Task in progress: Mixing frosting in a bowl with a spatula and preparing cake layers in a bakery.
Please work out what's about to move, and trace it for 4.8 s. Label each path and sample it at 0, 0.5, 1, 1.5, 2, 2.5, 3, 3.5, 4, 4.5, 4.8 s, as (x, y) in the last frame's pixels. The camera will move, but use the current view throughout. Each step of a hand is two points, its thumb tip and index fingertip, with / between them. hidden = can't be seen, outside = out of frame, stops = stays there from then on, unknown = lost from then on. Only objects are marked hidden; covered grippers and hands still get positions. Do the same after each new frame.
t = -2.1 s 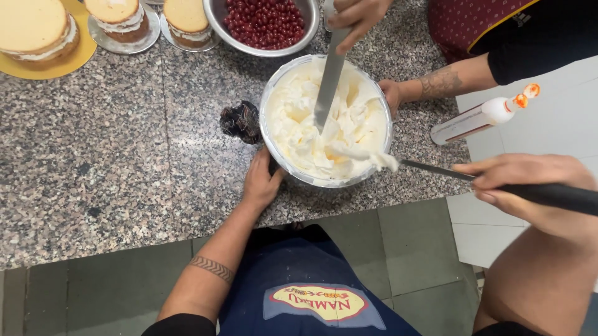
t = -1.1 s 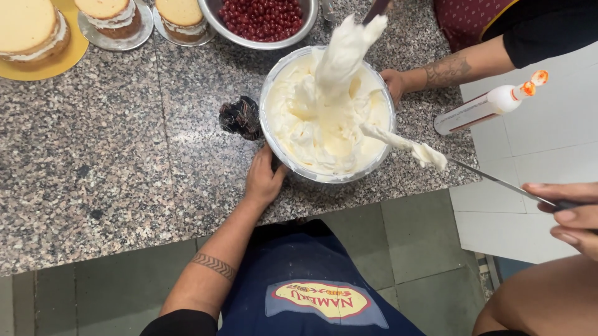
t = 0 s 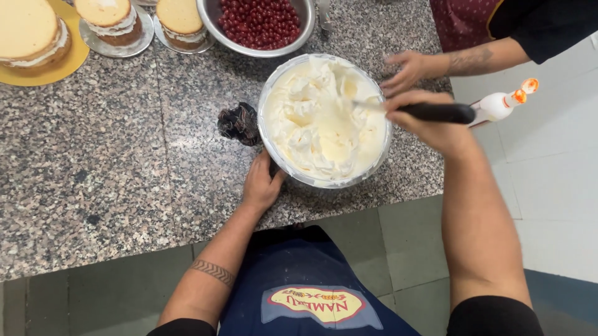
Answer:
black-handled metal spatula: (388, 108) (413, 160) (378, 98) (387, 150) (439, 117) (377, 134) (416, 112) (397, 156) (389, 121) (398, 166) (454, 138)
left hand: (286, 169)/(268, 143) (284, 164)/(270, 143) (280, 161)/(270, 142) (275, 173)/(271, 142) (275, 175)/(261, 142) (289, 175)/(266, 148) (286, 176)/(268, 151) (285, 176)/(269, 153) (289, 177)/(265, 148) (265, 131)/(268, 121) (289, 167)/(274, 140)
right hand: (389, 121)/(387, 112) (437, 172)/(434, 164) (377, 113)/(374, 100) (394, 162)/(389, 155) (464, 138)/(457, 131) (381, 143)/(377, 137) (433, 135)/(429, 124) (418, 170)/(409, 161) (394, 126)/(392, 119) (418, 168)/(411, 164) (484, 150)/(476, 143)

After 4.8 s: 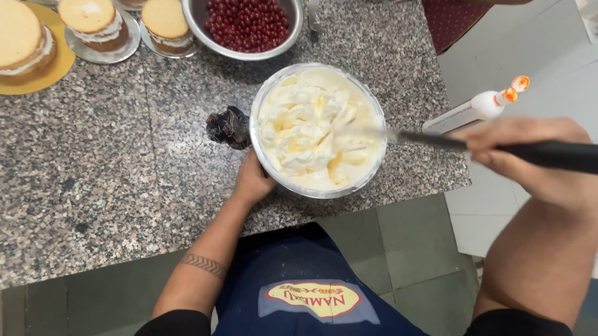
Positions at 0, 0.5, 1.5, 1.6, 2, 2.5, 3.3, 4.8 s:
black-handled metal spatula: (444, 142) (379, 171) (421, 156) (434, 140) (376, 144) (404, 107) (403, 105) (354, 106)
left hand: (280, 168)/(265, 142) (289, 181)/(269, 141) stops
right hand: (474, 154)/(465, 147) (396, 176)/(388, 172) (442, 173)/(433, 166) (459, 156)/(448, 152) (382, 150)/(377, 143) (420, 124)/(414, 114) (423, 130)/(415, 116) (430, 105)/(407, 104)

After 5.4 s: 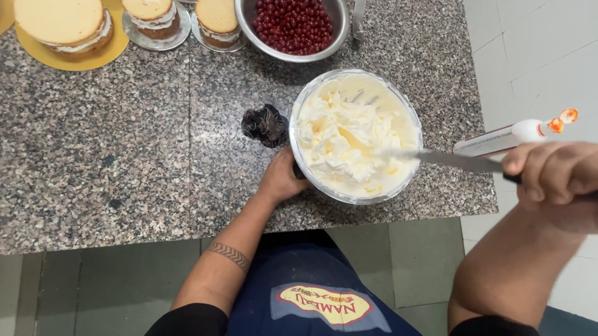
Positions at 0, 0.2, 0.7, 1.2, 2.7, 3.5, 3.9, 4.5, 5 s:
black-handled metal spatula: (472, 163) (423, 102) (482, 152) (433, 163) (413, 134) (417, 150) (499, 125) (510, 183) (413, 172)
large steel bowl of frosting: (355, 136) (356, 135) (356, 137) (357, 123) (359, 133) (353, 136) (354, 137) (353, 134) (344, 131)
left hand: (315, 183)/(303, 146) (315, 182)/(302, 147) (315, 181)/(303, 145) (301, 157)/(295, 138) (317, 197)/(329, 186) (306, 189)/(312, 185) (306, 196)/(299, 166) (296, 183)/(286, 153) (287, 170)/(282, 142)
right hand: (593, 180)/(566, 189) (487, 102)/(475, 118) outside/(562, 161) (474, 145)/(462, 166) (433, 115)/(436, 129) (440, 126)/(443, 141) (564, 111)/(552, 123) (589, 172)/(561, 182) (444, 157)/(445, 172)

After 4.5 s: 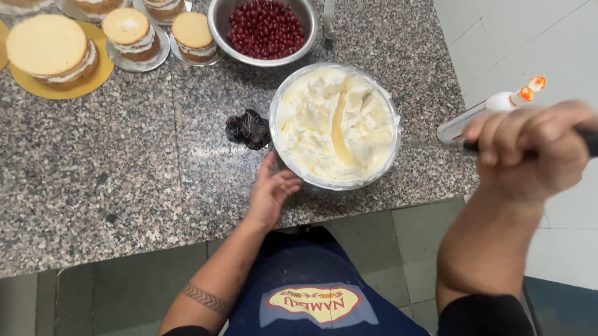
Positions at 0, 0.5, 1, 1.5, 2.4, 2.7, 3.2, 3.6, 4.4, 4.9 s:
black-handled metal spatula: (469, 146) (388, 151) (367, 91) (456, 108) (384, 79) (412, 151) (384, 113) (468, 127) (443, 106) (428, 140)
left hand: (284, 178)/(273, 151) (274, 167)/(268, 141) (297, 187)/(286, 153) (286, 181)/(277, 146) (297, 193)/(290, 156) (277, 166)/(276, 133) (293, 189)/(284, 150) (283, 177)/(273, 145) (287, 177)/(277, 148) (273, 158)/(280, 133)
right hand: (535, 124)/(514, 137) (414, 133)/(418, 148) (385, 62)/(392, 81) (518, 85)/(509, 101) (418, 61)/(419, 73) (451, 125)/(449, 143) (404, 85)/(409, 100) (535, 102)/(521, 125) (493, 89)/(474, 114) (472, 106)/(467, 126)

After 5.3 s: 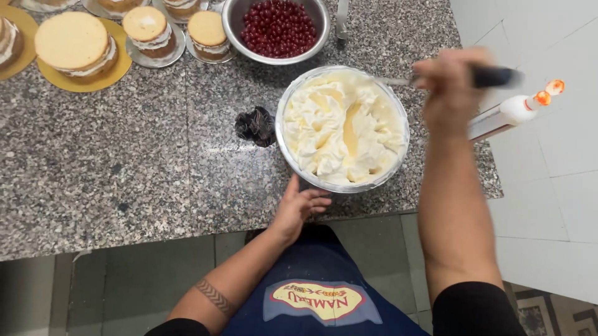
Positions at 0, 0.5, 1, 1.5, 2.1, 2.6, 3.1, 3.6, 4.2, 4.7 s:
black-handled metal spatula: (414, 81) (484, 149) (401, 150) (412, 96) (449, 93) (459, 154) (390, 121) (384, 82) (412, 85) (448, 141)
left hand: (308, 201)/(298, 167) (281, 171)/(275, 140) (295, 183)/(287, 148) (310, 196)/(301, 158) (306, 192)/(297, 156) (275, 165)/(268, 138) (293, 181)/(287, 148) (298, 191)/(289, 158) (298, 188)/(284, 157) (269, 169)/(261, 142)
right hand: (448, 59)/(450, 70) (550, 120)/(530, 139) (429, 117)/(433, 136) (446, 65)/(449, 83) (499, 76)/(495, 90) (525, 130)/(510, 156) (412, 96)/(418, 111) (407, 60)/(412, 71) (464, 63)/(460, 88) (501, 123)/(492, 146)

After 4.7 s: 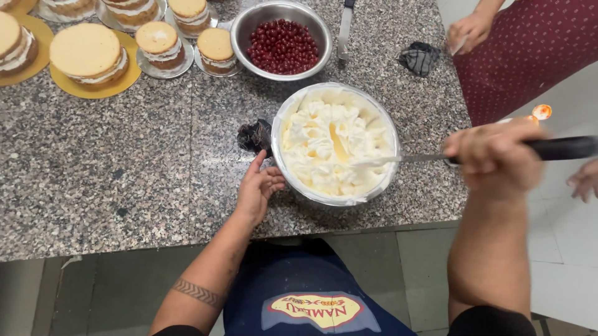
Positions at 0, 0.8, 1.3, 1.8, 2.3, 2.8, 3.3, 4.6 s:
black-handled metal spatula: (447, 158) (462, 134) (420, 164) (376, 119) (407, 96) (457, 140) (412, 149) (423, 138)
large steel bowl of frosting: (335, 144) (334, 144) (333, 143) (329, 139) (335, 137) (328, 140) (329, 142) (324, 139)
left hand: (273, 180)/(266, 154) (279, 183)/(271, 158) (290, 193)/(284, 161) (296, 196)/(288, 164) (300, 199)/(290, 163) (278, 183)/(273, 150) (283, 189)/(280, 158) (290, 189)/(278, 162)
right hand: (495, 142)/(487, 164) (515, 107)/(509, 117) (458, 140)/(454, 155) (398, 92)/(404, 109) (435, 75)/(438, 85) (509, 101)/(500, 136) (442, 116)/(443, 133) (436, 147)/(422, 140)

